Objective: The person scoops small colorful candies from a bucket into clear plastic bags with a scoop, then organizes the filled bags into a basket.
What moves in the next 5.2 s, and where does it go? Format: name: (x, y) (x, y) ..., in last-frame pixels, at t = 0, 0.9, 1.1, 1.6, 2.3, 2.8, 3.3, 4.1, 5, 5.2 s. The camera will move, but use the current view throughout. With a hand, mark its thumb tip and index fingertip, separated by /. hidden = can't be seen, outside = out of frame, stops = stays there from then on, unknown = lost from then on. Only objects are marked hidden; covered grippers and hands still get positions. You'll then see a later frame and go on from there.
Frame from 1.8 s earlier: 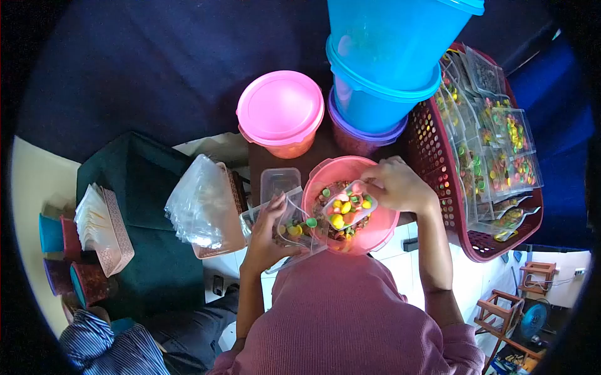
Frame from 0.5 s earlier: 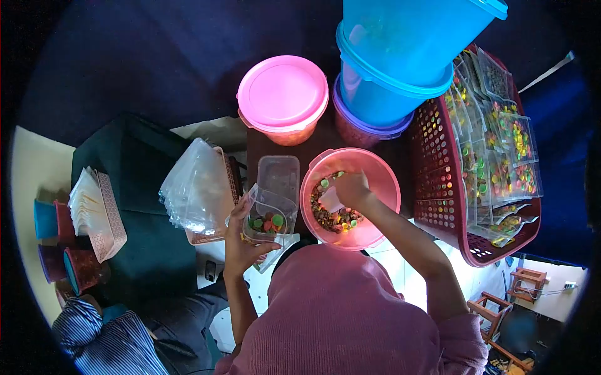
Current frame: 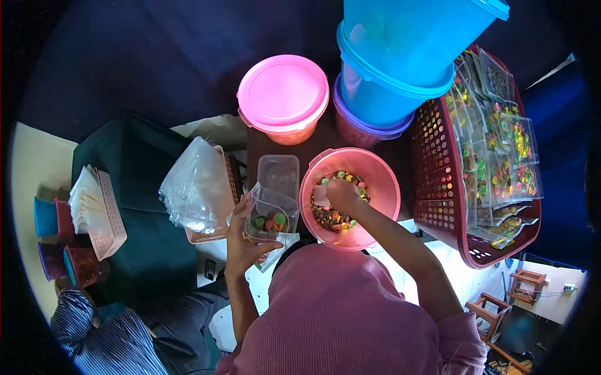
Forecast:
small translucent plastic scoop: (322, 195) (341, 185) (353, 202) (349, 188) (335, 201) (335, 199) (353, 213) (342, 219) (348, 213) (352, 208)
right hand: (331, 198)/(331, 194) (353, 193)/(344, 172) (352, 216)/(363, 181) (354, 196)/(354, 176) (340, 200)/(333, 194) (340, 197)/(333, 192) (351, 204)/(347, 200) (343, 208)/(336, 199) (347, 203)/(346, 203) (353, 204)/(351, 201)

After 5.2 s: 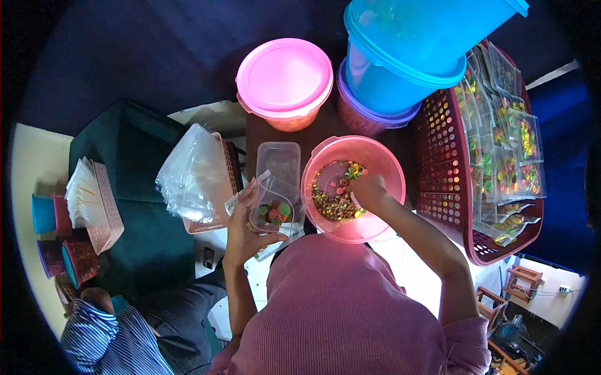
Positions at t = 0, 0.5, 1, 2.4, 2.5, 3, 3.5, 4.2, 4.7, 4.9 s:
small translucent plastic scoop: (355, 199) (345, 209) (336, 209) (347, 179) (345, 180) (340, 192) (345, 198) (344, 208) (341, 210) (351, 176)
right hand: (357, 194)/(354, 191) (347, 201)/(343, 195) (344, 204)/(341, 198) (353, 179)/(353, 174) (349, 181)/(352, 177) (347, 191)/(347, 189) (355, 198)/(350, 190) (353, 203)/(347, 195) (350, 205)/(350, 196) (354, 186)/(356, 165)

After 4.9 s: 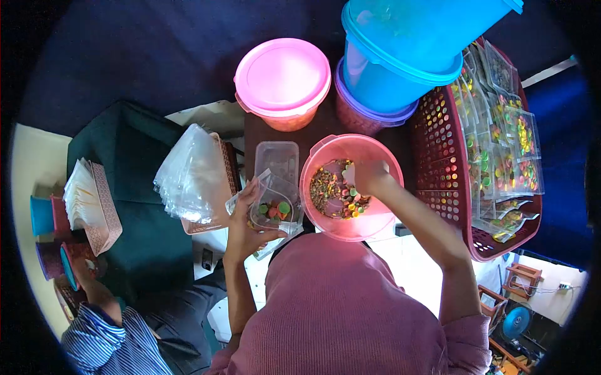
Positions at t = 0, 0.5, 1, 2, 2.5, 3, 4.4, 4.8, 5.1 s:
clear plastic zip bag of colorful candies: (271, 210) (268, 214) (266, 224) (313, 205) (324, 200) (316, 203) (312, 197) (307, 188) (333, 172)
small translucent plastic scoop: (349, 174) (335, 166) (333, 169) (381, 178) (349, 185) (385, 175) hidden hidden hidden
left hand: (286, 236)/(261, 189) (285, 238)/(258, 196) (286, 245)/(248, 202) (323, 239)/(309, 181) (336, 232)/(326, 175) (326, 230)/(309, 174) (276, 218)/(272, 198) (275, 215)/(269, 199) (309, 222)/(301, 195)
right hand: (353, 184)/(354, 164) (348, 171)/(353, 174) (334, 181)/(322, 171) (402, 165)/(395, 160) (354, 196)/(368, 186) (414, 175)/(417, 172) (366, 194)/(368, 177) (380, 186)/(365, 166) (350, 187)/(353, 167)

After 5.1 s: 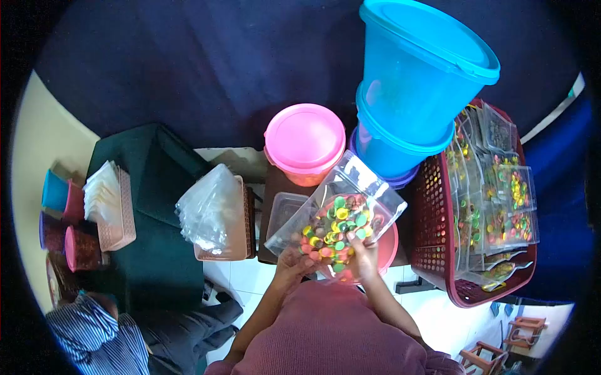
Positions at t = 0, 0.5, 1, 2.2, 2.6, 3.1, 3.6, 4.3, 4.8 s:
clear plastic zip bag of colorful candies: (336, 223) (366, 251) (367, 250) (361, 264) (348, 247) (318, 251) (317, 250) (314, 258) (315, 262)
left hand: (311, 261)/(308, 239) (284, 237)/(296, 225) (301, 243)/(301, 234) (283, 290)/(302, 279) (295, 294)/(287, 280) (293, 261)/(315, 245) (294, 259)/(303, 238) (300, 272)/(298, 249) (303, 277)/(298, 250)
right hand: (348, 236)/(353, 220) (378, 262)/(378, 245) (374, 258)/(375, 243) (371, 277)/(372, 264) (353, 263)/(363, 248) (317, 290)/(328, 264) (363, 297)/(386, 219) (355, 236)/(351, 228) (347, 229)/(344, 228)

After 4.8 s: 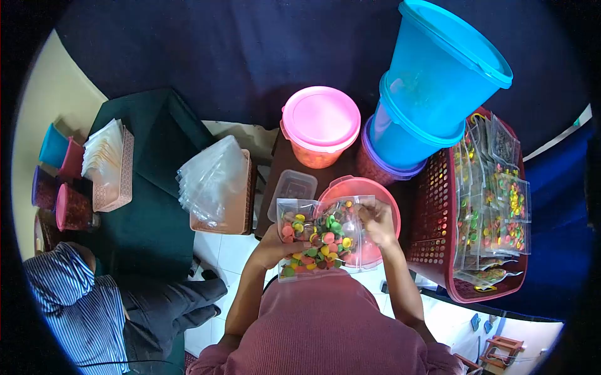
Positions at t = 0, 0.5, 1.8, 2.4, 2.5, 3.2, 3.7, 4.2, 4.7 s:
clear plastic zip bag of colorful candies: (321, 236) (317, 237) (314, 239) (311, 240) (311, 239) (355, 271) (350, 236) stops
left hand: (309, 249)/(307, 222) (307, 247)/(303, 222) (298, 252)/(292, 229) (295, 255)/(285, 231) (296, 255)/(286, 231) (330, 257)/(342, 245) (322, 205)/(330, 199) (338, 208)/(338, 205) (344, 204)/(344, 202)
right hand: (356, 208)/(353, 206) (352, 222)/(352, 214) (355, 255)/(350, 231) (352, 268)/(348, 245) (351, 266)/(349, 246) (384, 258)/(381, 241) (374, 223)/(375, 221) (372, 219)/(383, 202) (354, 204)/(353, 199)

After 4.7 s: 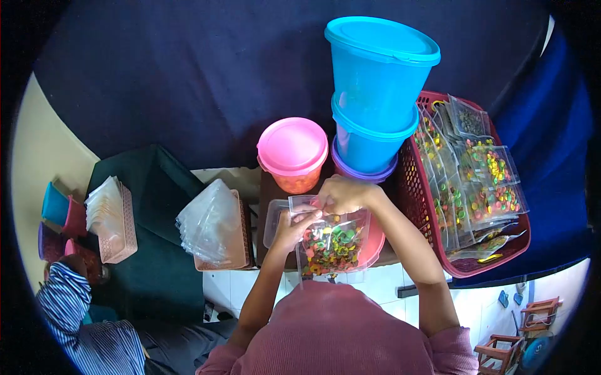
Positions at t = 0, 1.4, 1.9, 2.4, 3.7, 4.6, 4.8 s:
clear plastic zip bag of colorful candies: (331, 239) (325, 229) (340, 219) (503, 212) (495, 189) (472, 211) (455, 202)
left hand: (318, 213)/(319, 211) (297, 188)/(302, 194) (272, 188)/(286, 187) (305, 205)/(311, 200) (454, 235)/(454, 223) (449, 234)/(448, 219) (447, 235)/(446, 221)
right hand: (328, 211)/(326, 207) (359, 198)/(356, 204) (352, 236)/(354, 223) (504, 239)/(526, 229) (499, 210)/(507, 172) (467, 193)/(466, 165) (457, 194)/(458, 167)

